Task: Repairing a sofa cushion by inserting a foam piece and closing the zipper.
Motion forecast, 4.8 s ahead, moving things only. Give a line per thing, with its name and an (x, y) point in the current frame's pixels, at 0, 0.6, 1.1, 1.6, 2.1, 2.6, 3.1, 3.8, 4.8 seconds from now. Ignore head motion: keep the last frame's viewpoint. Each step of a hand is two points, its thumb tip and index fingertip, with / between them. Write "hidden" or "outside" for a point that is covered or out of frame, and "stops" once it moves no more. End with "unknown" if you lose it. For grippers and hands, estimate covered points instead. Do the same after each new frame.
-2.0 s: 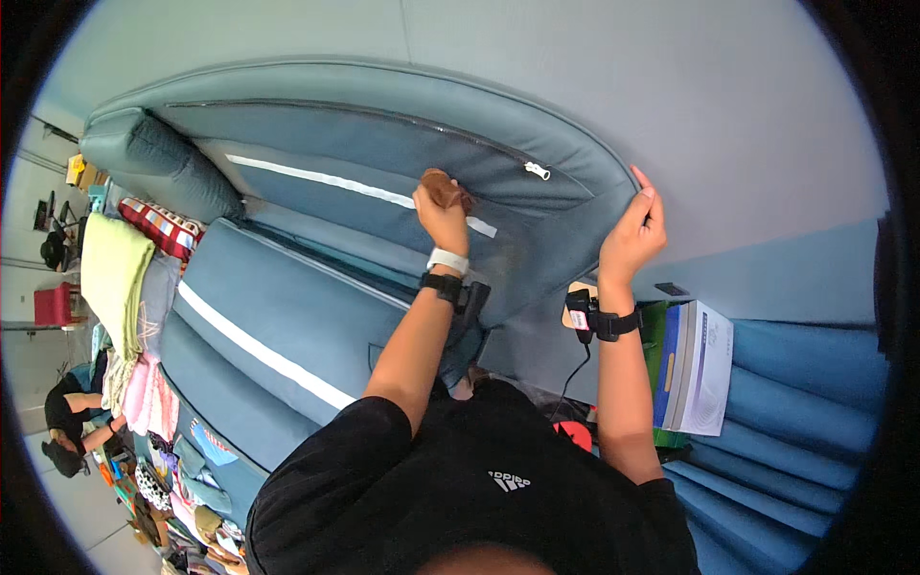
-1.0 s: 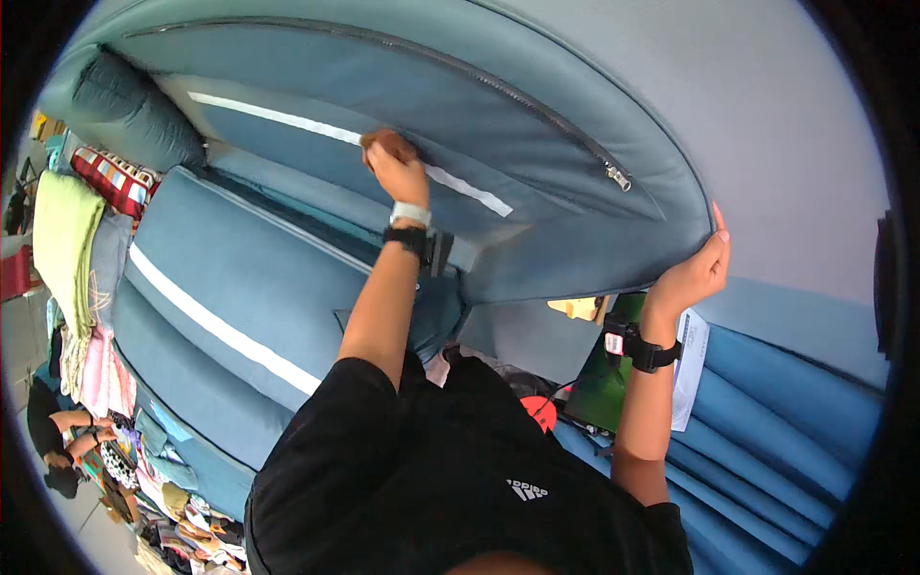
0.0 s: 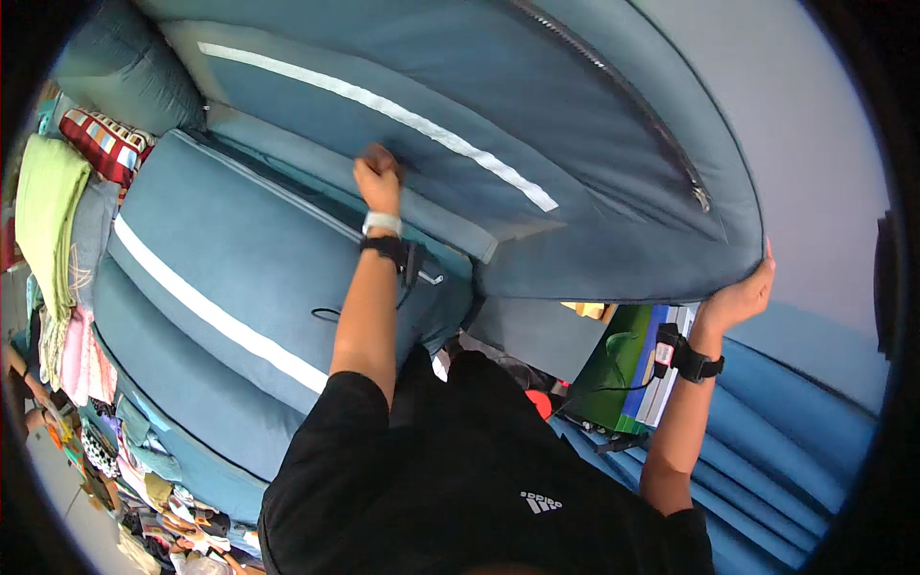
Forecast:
brown cloth: (379, 158) (552, 237) (481, 274) (466, 268) (485, 239) (588, 217) (575, 261) (548, 307) (569, 353)
left hand: (388, 162)/(377, 156) (549, 245)/(550, 227) (482, 273)/(484, 269) (392, 285)/(383, 262) (389, 296)/(388, 272) (395, 290)/(396, 266) (451, 254)/(453, 232) (546, 309)/(539, 298) (518, 335)/(539, 307)
right hand: (771, 264)/(763, 235) (778, 274)/(768, 243) (495, 300)/(524, 272) (479, 261)/(472, 256) (494, 245)/(493, 243) (601, 231)/(598, 218) (595, 291)/(598, 252) (564, 315)/(573, 290) (597, 359)/(582, 333)

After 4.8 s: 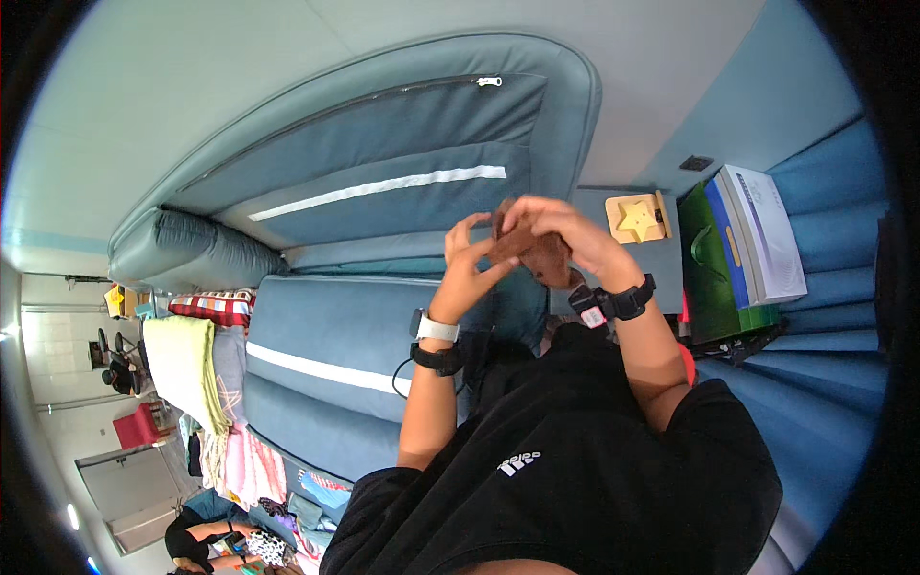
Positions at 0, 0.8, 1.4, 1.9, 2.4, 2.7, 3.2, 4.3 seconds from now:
brown cloth: (535, 250) (474, 297) (394, 257) (369, 251) (461, 253) (517, 241) (464, 249) (524, 283)
left hand: (505, 266)/(501, 236) (453, 286)/(438, 289) (386, 250)/(381, 254) (401, 247)/(388, 248) (503, 248)/(496, 249) (534, 259)/(533, 249) (459, 250)/(450, 238) (509, 285)/(515, 270)
right hand: (529, 233)/(502, 224) (467, 284)/(462, 289) (487, 277)/(484, 272) (511, 327)/(508, 327) (509, 331)/(504, 331) (516, 334)/(511, 335) (525, 334)/(521, 332) (528, 344)/(521, 343)

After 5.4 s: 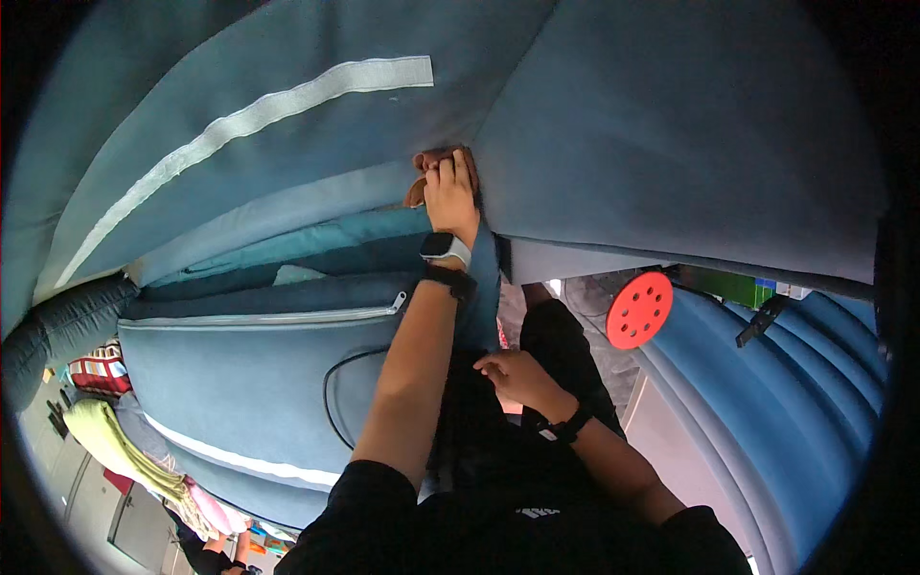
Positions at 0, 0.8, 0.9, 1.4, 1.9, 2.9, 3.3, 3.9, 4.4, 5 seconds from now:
brown cloth: (436, 165) (363, 192) (339, 184) (464, 161) (526, 225) (632, 47) (494, 177) (805, 95) (417, 261) (397, 170)
left hand: (464, 193)/(454, 150) (341, 204)/(336, 189) (338, 190)/(334, 178) (462, 173)/(461, 151) (508, 189)/(515, 197) (706, 169)/(608, 38) (495, 185)/(484, 170) (759, 253)/(806, 180) (399, 275)/(368, 241) (409, 179)/(403, 162)
right hand: (487, 367)/(479, 365) (405, 253)/(388, 226) (374, 226)/(348, 197) (484, 255)/(472, 225) (518, 331)/(507, 321) (522, 370)/(509, 351) (527, 366)/(521, 358) (588, 340)/(579, 297) (445, 253)/(440, 231) (425, 166)/(435, 165)

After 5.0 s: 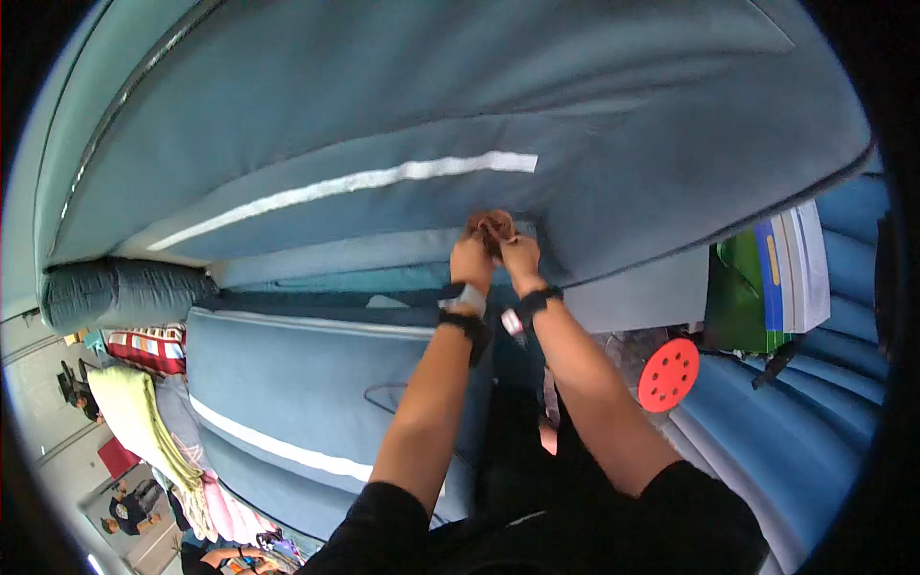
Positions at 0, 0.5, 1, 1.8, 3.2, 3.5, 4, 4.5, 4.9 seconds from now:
brown cloth: (492, 229) (532, 163) (525, 259) (564, 193) (571, 185) (519, 236) (481, 230) (447, 241) (441, 240)
left hand: (502, 235)/(499, 222) (519, 194)/(520, 175) (525, 267)/(514, 237) (533, 198)/(546, 209) (557, 215)/(549, 195) (504, 277)/(504, 261) (460, 231)/(475, 227) (425, 242)/(422, 228) (443, 248)/(450, 235)
right hand: (511, 229)/(518, 230) (544, 166)/(543, 165) (548, 250)/(528, 243) (561, 207)/(578, 189) (551, 208)/(576, 180) (538, 210)/(537, 212) (482, 225)/(471, 207) (478, 245)/(471, 219) (474, 260)/(456, 232)

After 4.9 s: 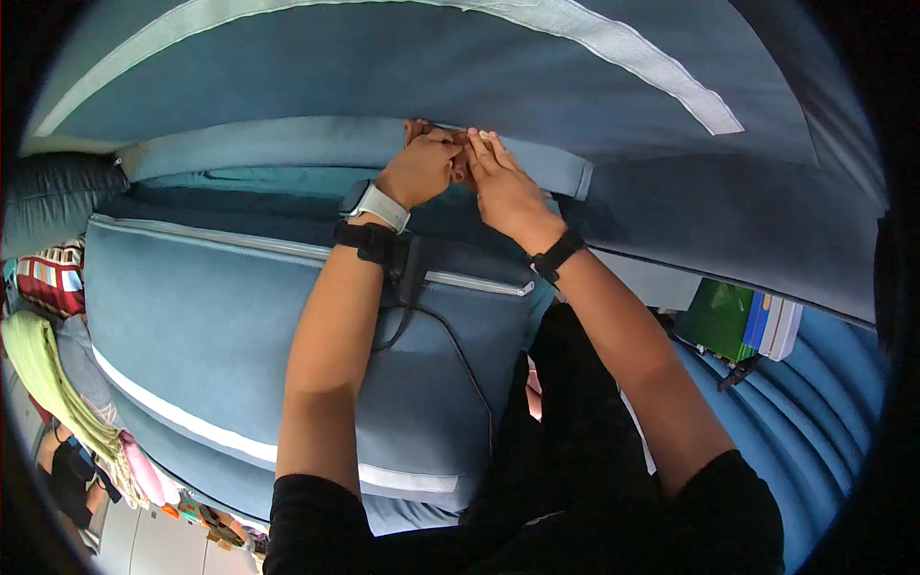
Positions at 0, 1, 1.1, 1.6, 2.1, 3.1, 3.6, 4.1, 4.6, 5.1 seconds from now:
brown cloth: (448, 151) (474, 170) (507, 198) (541, 259) (444, 451) (694, 547) (746, 483) (718, 474) (556, 269) (539, 276)
left hand: (450, 162)/(461, 147) (505, 205)/(508, 204) (519, 196)/(520, 193) (301, 160)/(300, 150) (122, 260)/(130, 234) unknown
right hand: (487, 187)/(472, 145) (522, 221)/(522, 192) (511, 220)/(515, 192) (557, 240)/(554, 233) (435, 471)/(413, 412) outside/(650, 553) (746, 500)/(746, 472) (693, 496)/(686, 469) (510, 268)/(514, 249) (515, 230)/(510, 258)

